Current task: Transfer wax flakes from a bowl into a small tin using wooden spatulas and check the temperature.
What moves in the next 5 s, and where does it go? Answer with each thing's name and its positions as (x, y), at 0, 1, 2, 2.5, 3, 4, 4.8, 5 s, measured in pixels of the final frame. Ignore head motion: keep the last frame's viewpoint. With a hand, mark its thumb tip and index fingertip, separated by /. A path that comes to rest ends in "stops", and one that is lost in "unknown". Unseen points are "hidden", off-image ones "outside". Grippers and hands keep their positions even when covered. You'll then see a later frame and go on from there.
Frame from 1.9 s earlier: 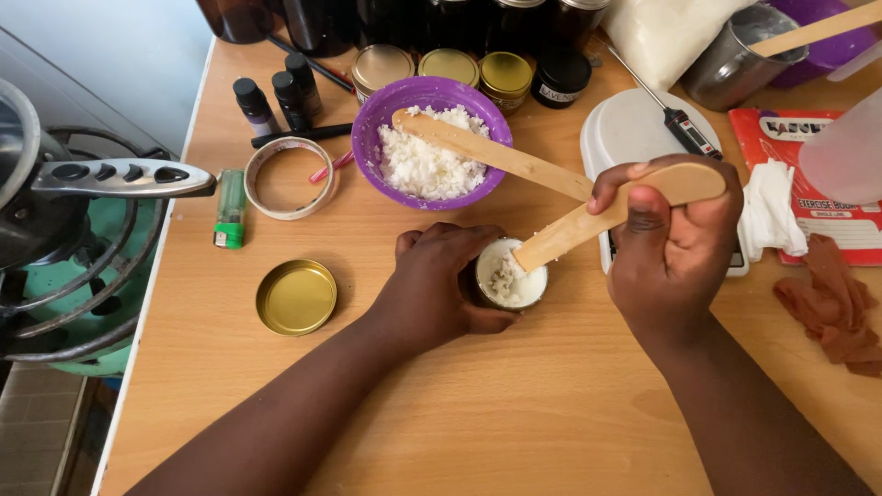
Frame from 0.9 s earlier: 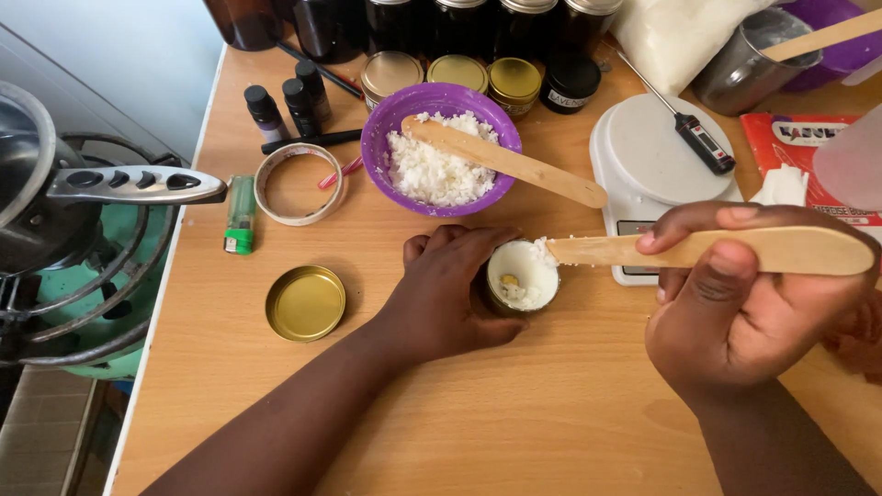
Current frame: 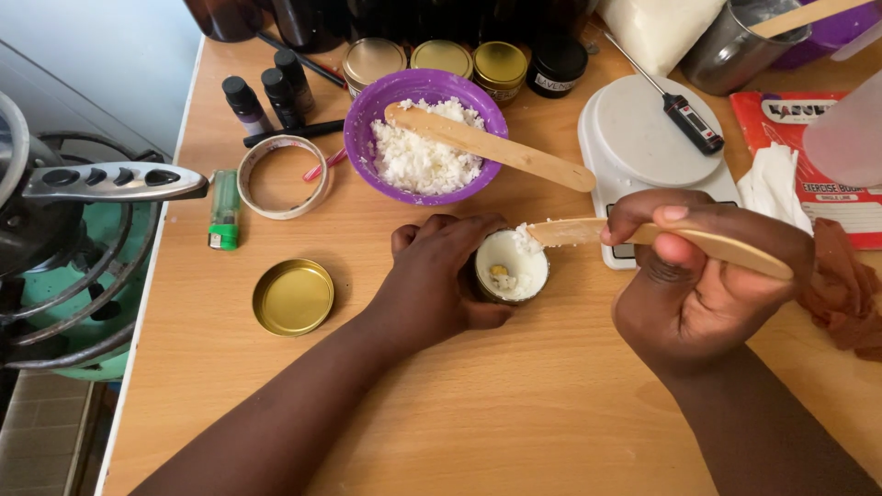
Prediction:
wooden spatula: (656, 234) (638, 226) (614, 213) (617, 194) (606, 190) (652, 103) (617, 201) (611, 202)
small round tin of wax: (510, 269) (515, 273) (515, 274) (514, 274) (515, 273) (525, 259) stops
left hand: (506, 322)/(508, 227) (513, 330)/(505, 225) (516, 328)/(520, 236) (523, 339)/(510, 231) (520, 342)/(510, 229) (536, 314)/(519, 226) (526, 307)/(521, 224) (522, 309)/(523, 225)
right hand: (669, 233)/(693, 222) (657, 222)/(678, 207) (635, 200)/(646, 199) (658, 156)/(652, 155) (681, 174)/(635, 136) outside/(658, 84) (750, 217)/(603, 231) (727, 221)/(597, 231)

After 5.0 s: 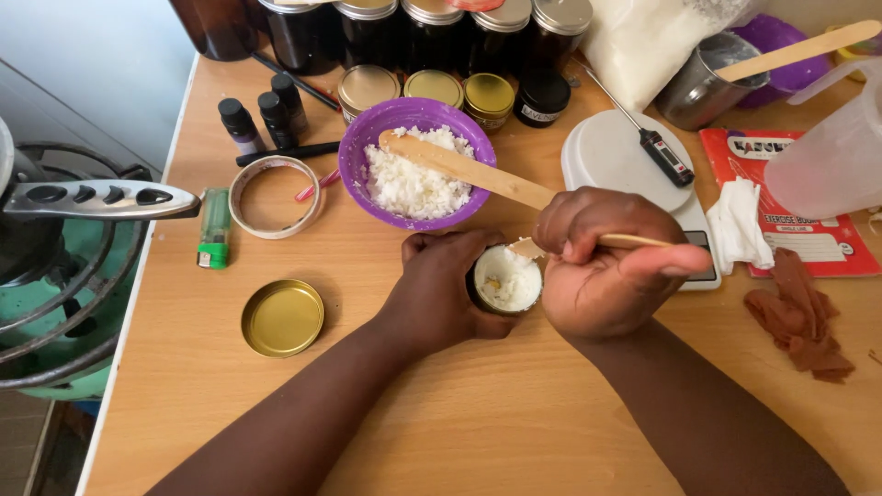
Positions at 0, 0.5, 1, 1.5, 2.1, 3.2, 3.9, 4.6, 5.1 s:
wooden spatula: (595, 240) (580, 217) (579, 194) (576, 193) (609, 192) (578, 213) (576, 196) (580, 193) (620, 193)
right hand: (698, 265)/(581, 264) (674, 211)/(580, 228) (684, 149)/(591, 187) (679, 113)/(597, 168) (754, 142)/(627, 193) (676, 188)/(583, 217) (680, 136)/(593, 184) (688, 130)/(598, 180) (760, 156)/(632, 196)

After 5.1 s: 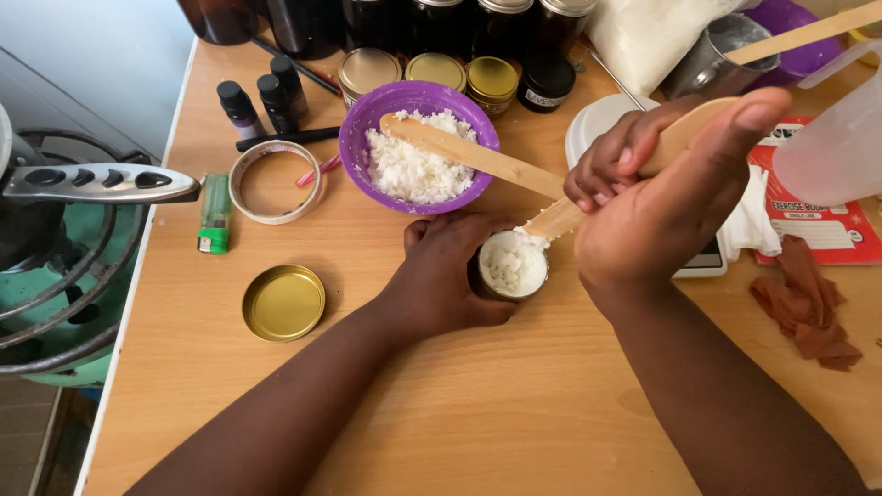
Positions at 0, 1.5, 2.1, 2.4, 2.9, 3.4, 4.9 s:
wooden spatula: (627, 169) (581, 171) (588, 189) (567, 185) (566, 175) (612, 166) (571, 181)
right hand: (776, 123)/(639, 175) (689, 98)/(594, 170) (685, 169)/(587, 202) (648, 146)/(569, 183) (662, 93)/(587, 153) (754, 117)/(626, 176) (650, 126)/(564, 172)

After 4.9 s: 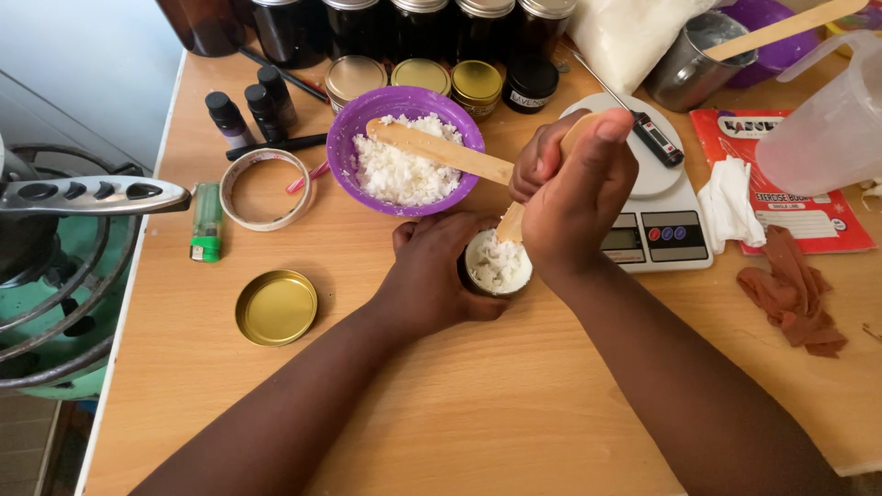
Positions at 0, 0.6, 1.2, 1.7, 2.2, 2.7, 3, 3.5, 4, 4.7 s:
wooden spatula: (549, 179) (556, 168) (554, 166) (587, 159) (554, 170) (564, 160) (561, 160) (567, 178) (557, 171) (579, 169)
right hand: (620, 124)/(543, 171) (641, 93)/(571, 149) (636, 101)/(563, 158) (691, 114)/(593, 161) (633, 112)/(563, 166) (657, 80)/(587, 143) (651, 91)/(577, 152) (642, 137)/(572, 180) (628, 111)/(549, 160) (698, 131)/(591, 180)

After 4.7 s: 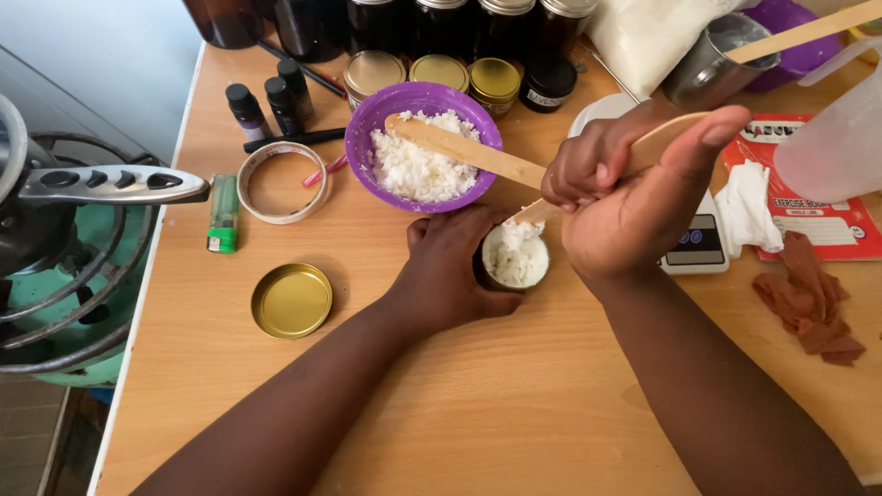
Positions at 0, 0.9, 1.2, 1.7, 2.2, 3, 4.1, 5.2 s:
wooden spatula: (608, 168) (574, 167) (549, 180) (584, 179) (572, 174) (607, 158) (576, 167) (573, 190)
right hand: (738, 131)/(617, 179) (662, 94)/(585, 156) (625, 111)/(560, 183) (680, 140)/(586, 191) (661, 119)/(584, 170) (730, 110)/(616, 167) (667, 95)/(591, 151) (643, 161)/(571, 196)

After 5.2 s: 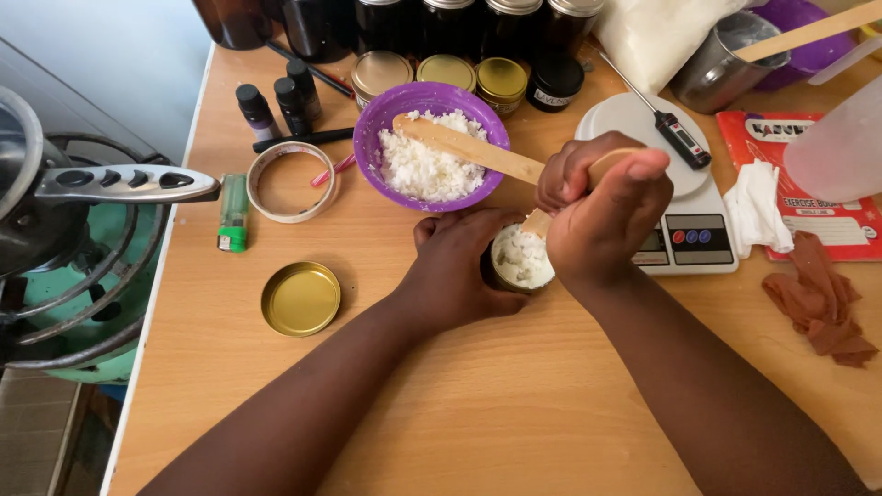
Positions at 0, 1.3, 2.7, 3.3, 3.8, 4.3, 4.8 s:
wooden spatula: (582, 189) (583, 189) (590, 185) (592, 162) (614, 157) (579, 181) (590, 160)
right hand: (653, 160)/(580, 195) (662, 165)/(581, 198) (669, 163)/(585, 198) (691, 90)/(611, 147) (732, 108)/(624, 164) (654, 153)/(581, 187) (690, 89)/(610, 145)

